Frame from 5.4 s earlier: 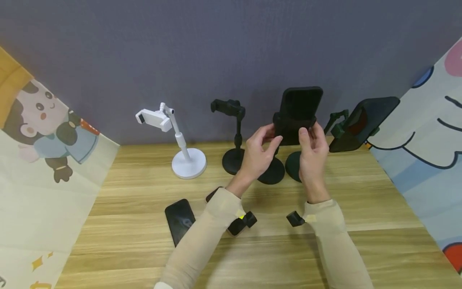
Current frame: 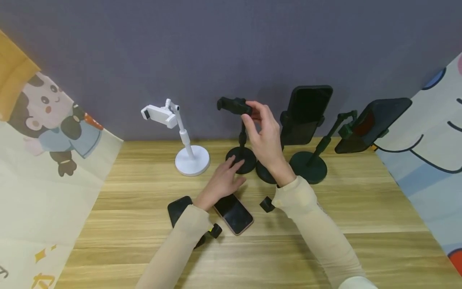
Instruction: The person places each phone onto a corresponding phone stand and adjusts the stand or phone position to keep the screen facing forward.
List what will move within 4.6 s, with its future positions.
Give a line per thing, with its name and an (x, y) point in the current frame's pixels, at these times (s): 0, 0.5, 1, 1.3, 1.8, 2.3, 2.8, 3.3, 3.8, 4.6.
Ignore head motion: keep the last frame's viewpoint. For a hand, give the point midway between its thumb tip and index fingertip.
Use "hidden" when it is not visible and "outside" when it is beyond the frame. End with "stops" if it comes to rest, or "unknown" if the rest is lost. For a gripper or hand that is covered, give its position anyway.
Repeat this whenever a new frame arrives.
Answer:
left hand: (246, 170) (249, 168) (247, 169) (248, 172) (251, 177) (251, 179) (251, 179) (245, 180) (243, 183) (243, 188)
right hand: (247, 109) (247, 110) (248, 111) (251, 114) (255, 117) (257, 119) (257, 119) (258, 119) (259, 120) (260, 131)

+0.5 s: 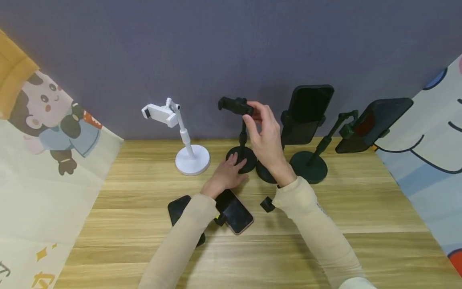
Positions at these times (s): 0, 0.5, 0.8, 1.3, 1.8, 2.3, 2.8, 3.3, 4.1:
left hand: (249, 167) (247, 168) (249, 171) (251, 177) (251, 178) (251, 178) (245, 179) (243, 182) (243, 187)
right hand: (248, 110) (249, 111) (252, 113) (256, 117) (258, 118) (258, 119) (259, 118) (260, 120) (261, 131)

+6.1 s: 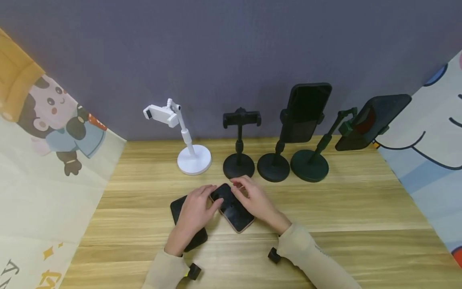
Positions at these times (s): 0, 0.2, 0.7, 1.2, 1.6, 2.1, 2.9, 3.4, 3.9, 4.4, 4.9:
phone in pink case: (233, 208) (233, 208) (228, 205) (226, 204) (226, 204) (229, 202) (233, 190) (239, 183) (242, 178) stops
left hand: (221, 194) (217, 193) (212, 194) (212, 192) (213, 193) (214, 189) (221, 191) (227, 193) (235, 194) (241, 192) (239, 193)
right hand: (232, 187) (230, 190) (224, 197) (221, 195) (224, 193) (227, 190) (232, 180) (238, 172) (244, 167) stops

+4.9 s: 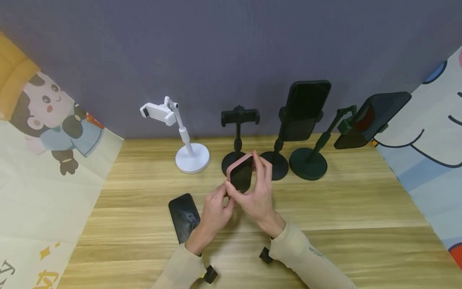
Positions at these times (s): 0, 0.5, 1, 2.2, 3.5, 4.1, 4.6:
phone in pink case: (241, 176) (241, 174) (242, 175) (244, 176) (249, 180) stops
left hand: (238, 192) (236, 191) (236, 191) (239, 193) (219, 137) (231, 112) (231, 112)
right hand: (244, 167) (240, 167) (240, 167) (245, 169) (253, 172) stops

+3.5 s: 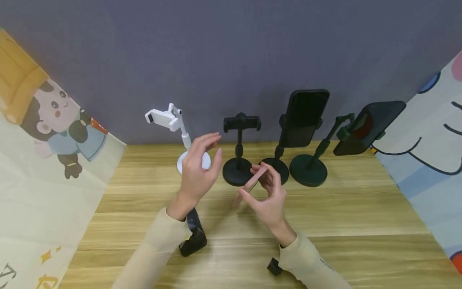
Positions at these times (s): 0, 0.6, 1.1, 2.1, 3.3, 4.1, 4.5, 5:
black phone stand: (239, 149) (239, 149) (239, 148) (239, 149) (239, 149) (238, 152) (237, 164) (237, 163)
phone in pink case: (250, 185) (250, 186) (250, 186) (251, 174) (251, 144) (246, 132) (244, 130) (244, 128)
left hand: (222, 143) (233, 119) (233, 118) (234, 120) (234, 122) (234, 122) (232, 123) (230, 127)
right hand: (254, 177) (253, 179) (252, 180) (251, 169) (251, 135) (245, 121) (243, 114) (243, 111)

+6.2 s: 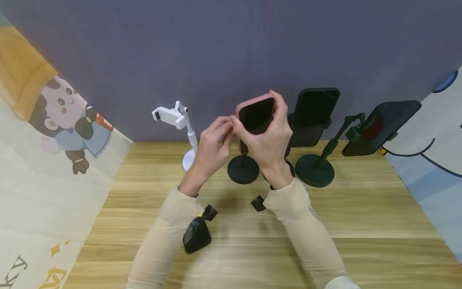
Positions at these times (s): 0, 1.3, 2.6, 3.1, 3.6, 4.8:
right hand: (256, 104) (257, 101) (256, 103) (257, 112) (268, 119) (270, 121)

